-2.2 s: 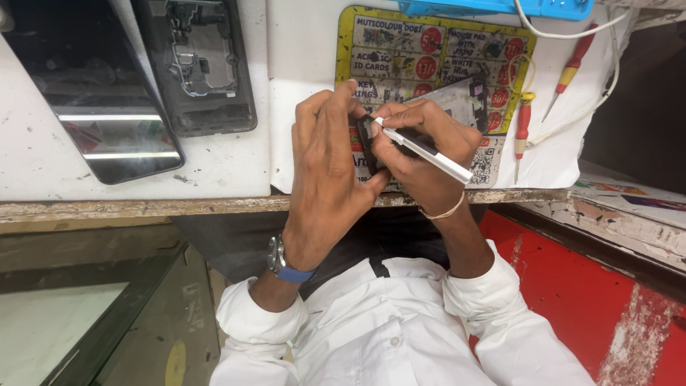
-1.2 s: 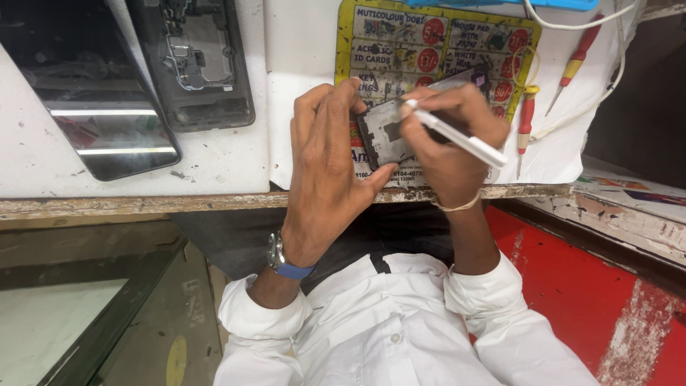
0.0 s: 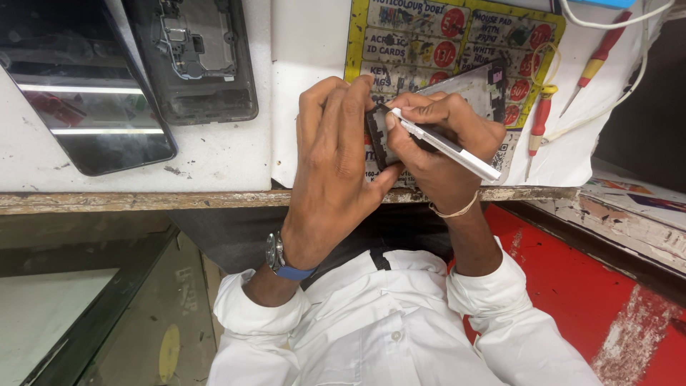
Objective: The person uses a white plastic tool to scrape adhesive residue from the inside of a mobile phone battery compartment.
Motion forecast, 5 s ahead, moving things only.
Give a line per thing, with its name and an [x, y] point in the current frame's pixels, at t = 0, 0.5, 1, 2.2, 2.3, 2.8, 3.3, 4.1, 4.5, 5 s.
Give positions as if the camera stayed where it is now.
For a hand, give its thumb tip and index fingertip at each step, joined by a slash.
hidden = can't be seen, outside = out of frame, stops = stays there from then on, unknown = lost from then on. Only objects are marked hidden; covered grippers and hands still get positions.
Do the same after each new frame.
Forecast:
white plastic scraper knife: [445, 145] [448, 143] [439, 149] [444, 147] [445, 146] [481, 128] [457, 139] [462, 138] [472, 134] [468, 138]
right hand: [391, 113]/[412, 110] [394, 108]/[415, 112] [391, 113]/[415, 121] [398, 109]/[424, 119] [398, 111]/[424, 118] [433, 85]/[454, 95] [405, 104]/[431, 111] [414, 99]/[441, 112] [424, 96]/[449, 105] [419, 98]/[445, 109]

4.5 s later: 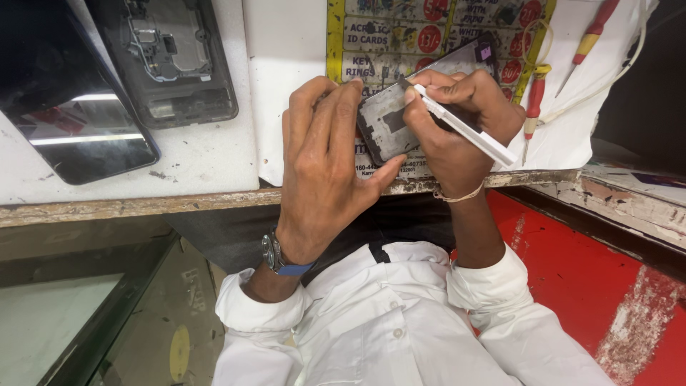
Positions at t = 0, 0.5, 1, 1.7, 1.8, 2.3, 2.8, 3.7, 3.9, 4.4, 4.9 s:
white plastic scraper knife: [463, 124] [459, 129] [480, 119] [459, 130] [459, 130] [458, 130] [474, 121] [464, 126] [466, 125] [481, 120] [467, 124]
left hand: [397, 163]/[359, 83] [398, 163]/[359, 83] [397, 167]/[367, 94] [400, 167]/[373, 99] stops
right hand: [412, 88]/[438, 95] [407, 90]/[434, 100] [427, 88]/[450, 96] [406, 97]/[433, 102] [406, 96]/[432, 101] [410, 95]/[438, 105] [424, 81]/[449, 92] [413, 93]/[438, 99] [417, 91]/[442, 96] [429, 81]/[451, 91] [416, 91]/[442, 98]

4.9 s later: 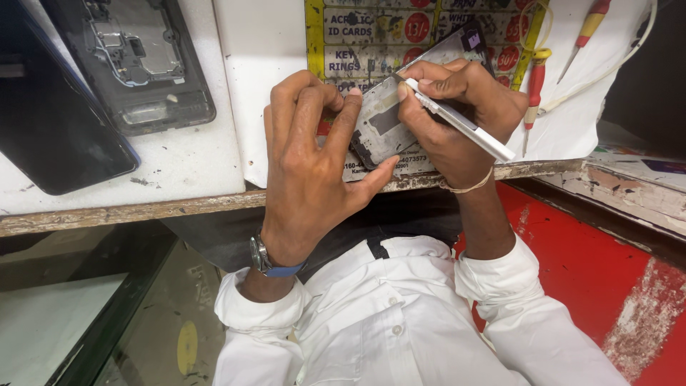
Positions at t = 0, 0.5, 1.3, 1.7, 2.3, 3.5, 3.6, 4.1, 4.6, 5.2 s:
white plastic scraper knife: [459, 119] [475, 111] [460, 119] [460, 118] [460, 118] [519, 123] [500, 144] [501, 118] [490, 109] [475, 104]
left hand: [391, 165]/[356, 96] [388, 165]/[353, 98] [391, 166]/[356, 97] [392, 165]/[355, 98] [392, 166]/[355, 99] [389, 164]/[353, 89] [403, 146]/[381, 96] [400, 153]/[378, 89] stops
right hand: [404, 85]/[431, 92] [421, 69]/[445, 79] [406, 84]/[431, 89] [407, 80]/[434, 89] [407, 83]/[431, 90] [472, 102]/[482, 105] [452, 134]/[463, 125] [449, 86]/[468, 91] [439, 67]/[467, 79] [422, 65]/[452, 75]

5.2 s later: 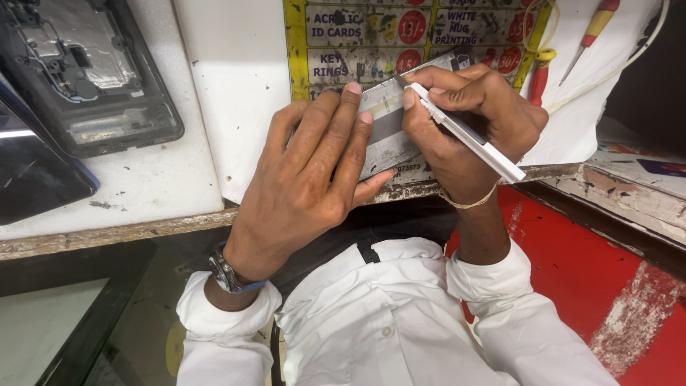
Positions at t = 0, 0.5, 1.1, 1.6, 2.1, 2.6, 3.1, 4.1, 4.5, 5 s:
white plastic scraper knife: [465, 132] [472, 128] [468, 130] [466, 132] [466, 131] [479, 126] [474, 132] stops
right hand: [409, 86]/[441, 99] [422, 83]/[451, 101] [416, 86]/[445, 101] [415, 92]/[445, 104] [413, 83]/[443, 98] [430, 79]/[457, 94] [420, 89]/[451, 101] stops

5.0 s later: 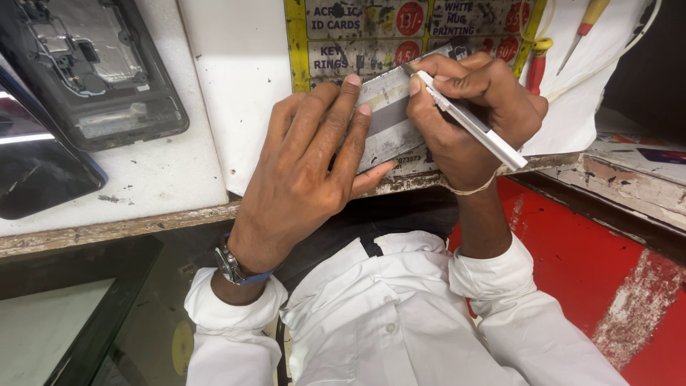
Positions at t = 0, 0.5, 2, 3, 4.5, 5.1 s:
white plastic scraper knife: [469, 119] [468, 120] [483, 115] [495, 112] [517, 101] [519, 98]
right hand: [419, 75]/[446, 87] [415, 77]/[444, 89] [435, 66]/[460, 81] [454, 53]/[472, 74] [466, 59]/[490, 69] [474, 46]/[499, 62]

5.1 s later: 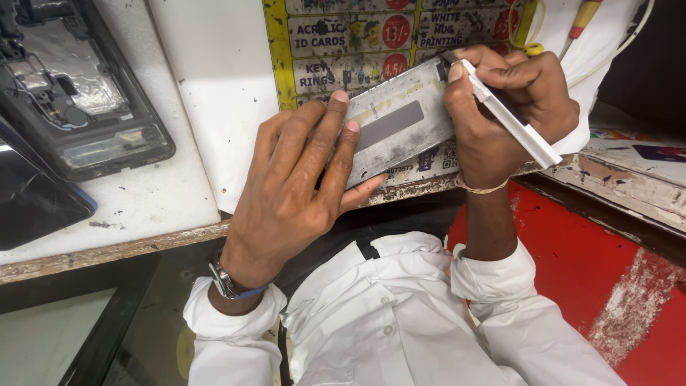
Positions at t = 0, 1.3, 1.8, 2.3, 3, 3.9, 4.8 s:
white plastic scraper knife: [508, 112] [486, 121] [485, 123] [485, 123] [493, 121] [518, 140] [512, 139]
phone chassis with grey metal plate: [386, 123] [385, 124] [386, 125] [385, 125] [385, 124] [350, 124] [345, 130]
left hand: [379, 180]/[347, 123] [379, 179]/[346, 122] [378, 182]/[348, 125] [378, 182]/[348, 123] [378, 183]/[348, 123] [404, 175]/[384, 114] [408, 161]/[407, 110]
right hand: [461, 60]/[487, 76] [440, 73]/[462, 92] [437, 75]/[461, 92] [436, 74]/[462, 91] [449, 76]/[462, 88] [462, 110]/[480, 102] [455, 102]/[468, 100]

